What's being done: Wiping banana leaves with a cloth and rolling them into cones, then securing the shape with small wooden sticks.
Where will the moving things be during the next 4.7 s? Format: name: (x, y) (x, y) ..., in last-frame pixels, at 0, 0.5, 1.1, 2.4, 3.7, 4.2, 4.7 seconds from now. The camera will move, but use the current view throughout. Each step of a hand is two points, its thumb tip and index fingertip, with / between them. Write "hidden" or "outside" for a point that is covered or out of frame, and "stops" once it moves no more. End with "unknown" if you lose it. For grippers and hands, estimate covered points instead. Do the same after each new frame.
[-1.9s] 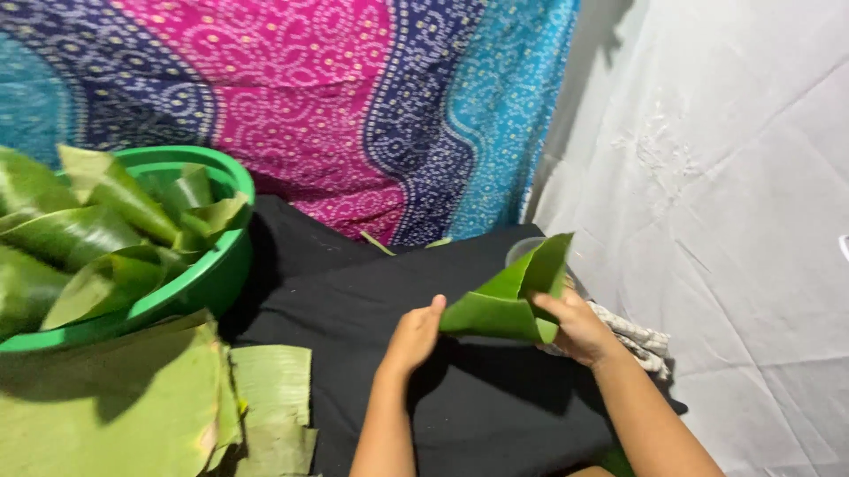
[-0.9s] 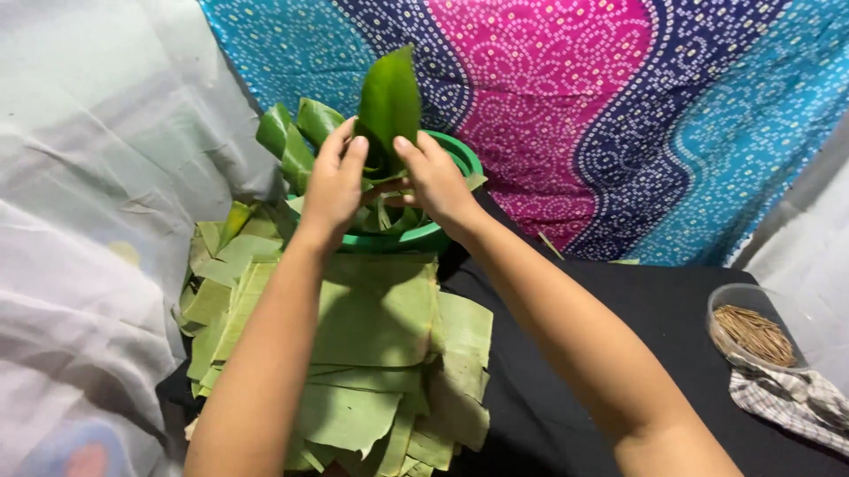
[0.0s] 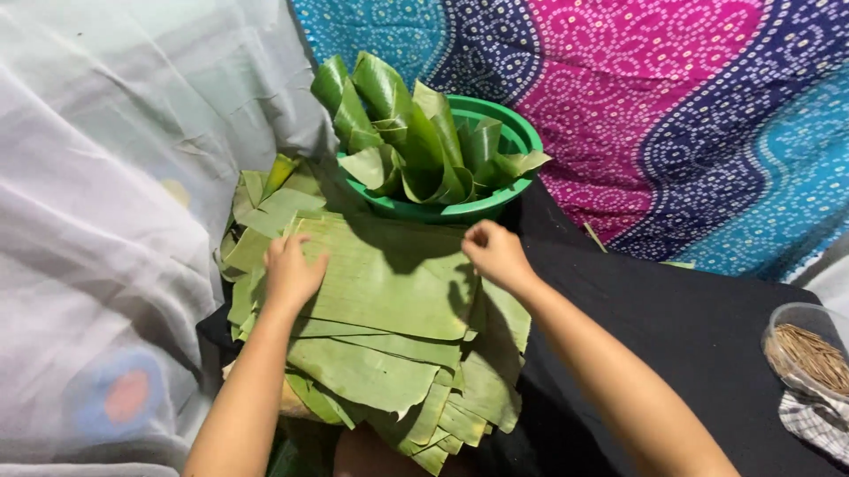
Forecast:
banana leaf with a yellow-brown corner: (385, 276) (378, 283) (621, 354) (666, 353) (670, 354) (617, 361) (633, 356)
black and white checked cloth: (816, 421) (816, 421) (816, 421) (579, 361) (588, 364) (728, 366) outside
left hand: (328, 256)/(307, 239) (317, 278)/(282, 268) (499, 362)/(514, 349) (544, 419)/(534, 376) (538, 417)/(526, 377) (564, 452)/(533, 368) (550, 431)/(550, 386)
right hand: (466, 245)/(469, 242) (460, 273)/(471, 270) (726, 324)/(728, 332) (579, 382)/(555, 353) (560, 382)/(540, 347) (710, 384)/(693, 347) (764, 426)/(757, 389)

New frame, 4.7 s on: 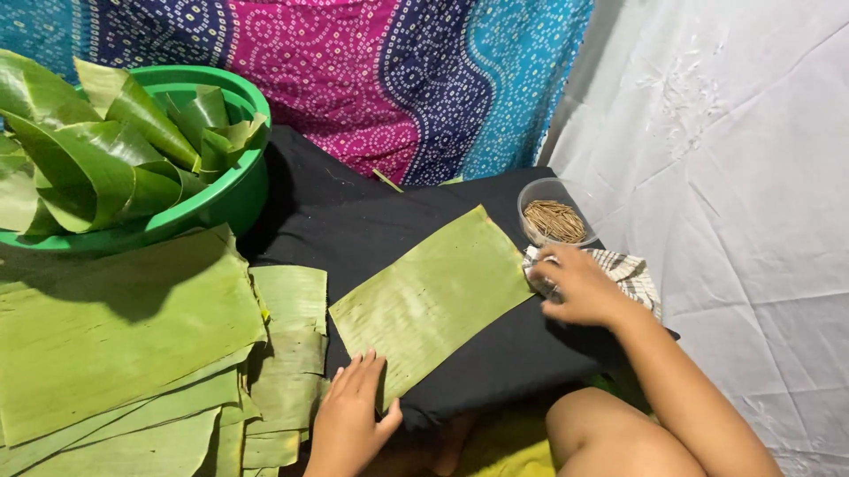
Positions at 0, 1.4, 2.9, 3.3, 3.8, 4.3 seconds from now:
banana leaf with a yellow-brown corner: (431, 299) (437, 312) (418, 321) (430, 307) (418, 321) (444, 343)
black and white checked cloth: (604, 281) (572, 283) (497, 271) (596, 296) (630, 322) (630, 322)
left hand: (392, 403)/(378, 360) (374, 378)/(356, 345) (377, 380)/(355, 362) (398, 397)/(371, 357) (350, 376)/(361, 363) (352, 370)/(340, 341)
right hand: (547, 304)/(535, 277) (581, 296)/(563, 259) (478, 272)/(467, 247) (550, 276)/(537, 262) (542, 306)/(513, 299) (517, 261)/(514, 249)

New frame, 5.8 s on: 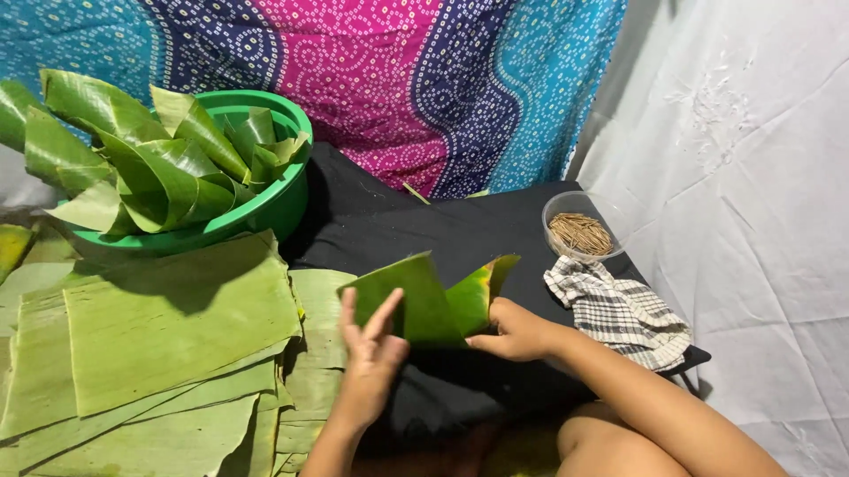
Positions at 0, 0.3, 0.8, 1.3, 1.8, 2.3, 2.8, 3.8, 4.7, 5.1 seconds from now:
banana leaf with a yellow-brown corner: (431, 305) (454, 321) (453, 340) (450, 350) (458, 324) (464, 346) (476, 295) (512, 213) stops
left hand: (409, 337)/(400, 294) (422, 378)/(425, 305) (405, 415)/(452, 340) (419, 361)/(455, 369) (450, 395)/(431, 344) (438, 372)/(462, 370) (439, 319)/(479, 333) (515, 240)/(511, 233) (525, 239)/(525, 232) (523, 239)/(525, 232)
right hand: (476, 343)/(478, 340) (480, 355)/(467, 350) (496, 343)/(488, 345) (485, 370)/(457, 315) (476, 361)/(461, 288) (478, 305)/(466, 313) (538, 257)/(523, 256) (556, 248)/(557, 250) (573, 235)/(570, 229) (576, 240)/(576, 223)

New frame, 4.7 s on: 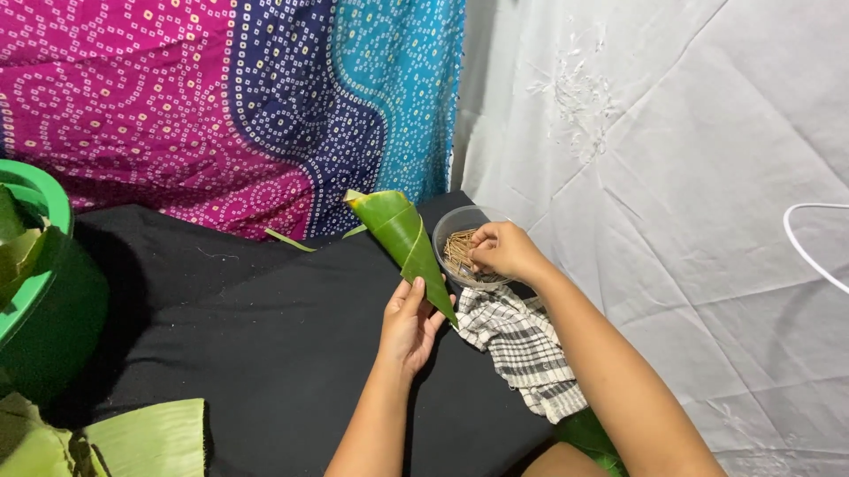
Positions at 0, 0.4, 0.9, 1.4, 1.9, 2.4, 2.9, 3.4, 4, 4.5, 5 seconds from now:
small wooden stick: hidden hidden hidden (440, 259) (439, 268) (440, 268) (441, 269) (439, 274) (447, 266) (435, 275) (435, 276)
left hand: (420, 278)/(421, 266) (419, 279)/(421, 266) (419, 280)/(422, 267) (425, 278)/(420, 264) (428, 278)/(422, 264) (428, 281)/(429, 266) (428, 286)/(435, 271) (427, 290)/(435, 279) (429, 285)/(432, 273) (426, 287)/(428, 280) (426, 287)/(426, 271)
right hand: (475, 258)/(471, 250) (478, 263)/(475, 243) (453, 265)/(468, 269) (446, 256)/(451, 246) (447, 259)/(450, 251) (449, 264)/(450, 255) (451, 267)/(452, 258) (446, 276)/(448, 265) (449, 266)/(448, 262) (441, 274)/(441, 268) (440, 276)/(439, 261)

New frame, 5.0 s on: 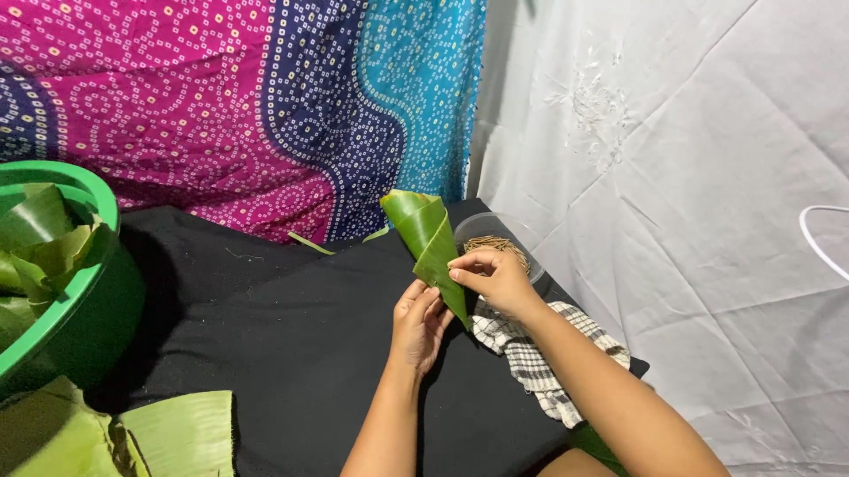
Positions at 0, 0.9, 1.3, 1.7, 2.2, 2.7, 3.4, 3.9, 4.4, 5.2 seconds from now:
banana leaf with a yellow-brown corner: (427, 242) (434, 232) (435, 227) (430, 222) (441, 232) (443, 220) (439, 240) (472, 212) (414, 283) (419, 285)
left hand: (438, 288)/(438, 273) (440, 286)/(411, 252) (456, 291)/(416, 257) (451, 292)/(431, 271) (427, 284)/(444, 282) (435, 277)/(443, 285) (395, 268)/(452, 296) (416, 278)/(408, 257) (380, 262)/(414, 268) (396, 294)/(369, 254)
right hand: (451, 278)/(451, 263) (454, 270)/(467, 230) (451, 275)/(457, 241) (449, 280)/(448, 242) (442, 285)/(450, 235) (441, 278)/(453, 245) (460, 266)/(472, 210) (479, 252)/(491, 239) (444, 293)/(439, 295) (460, 271)/(447, 288)

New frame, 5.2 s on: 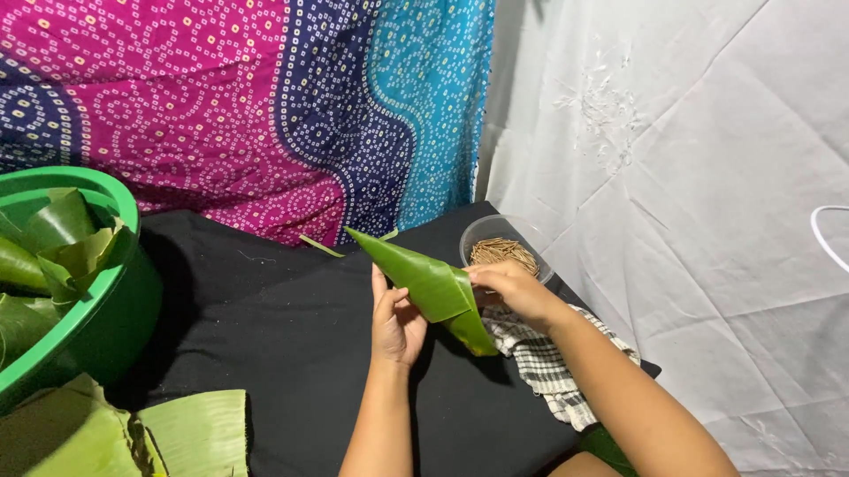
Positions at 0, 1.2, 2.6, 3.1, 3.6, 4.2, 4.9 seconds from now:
banana leaf with a yellow-brown corner: (431, 286) (442, 242) (440, 268) (423, 306) (419, 309) (419, 304) (396, 329)
left hand: (408, 295)/(382, 256) (394, 274)/(389, 261) (371, 280)/(368, 265) (364, 284)/(380, 265) (349, 289)/(374, 261) (388, 285)/(387, 266) (436, 357)/(355, 316)
right hand: (472, 272)/(459, 289) (470, 270)/(470, 244) (471, 283)/(467, 257) (474, 312)/(442, 302) (472, 317)/(442, 276) (470, 325)/(435, 297) (437, 345)/(402, 295)

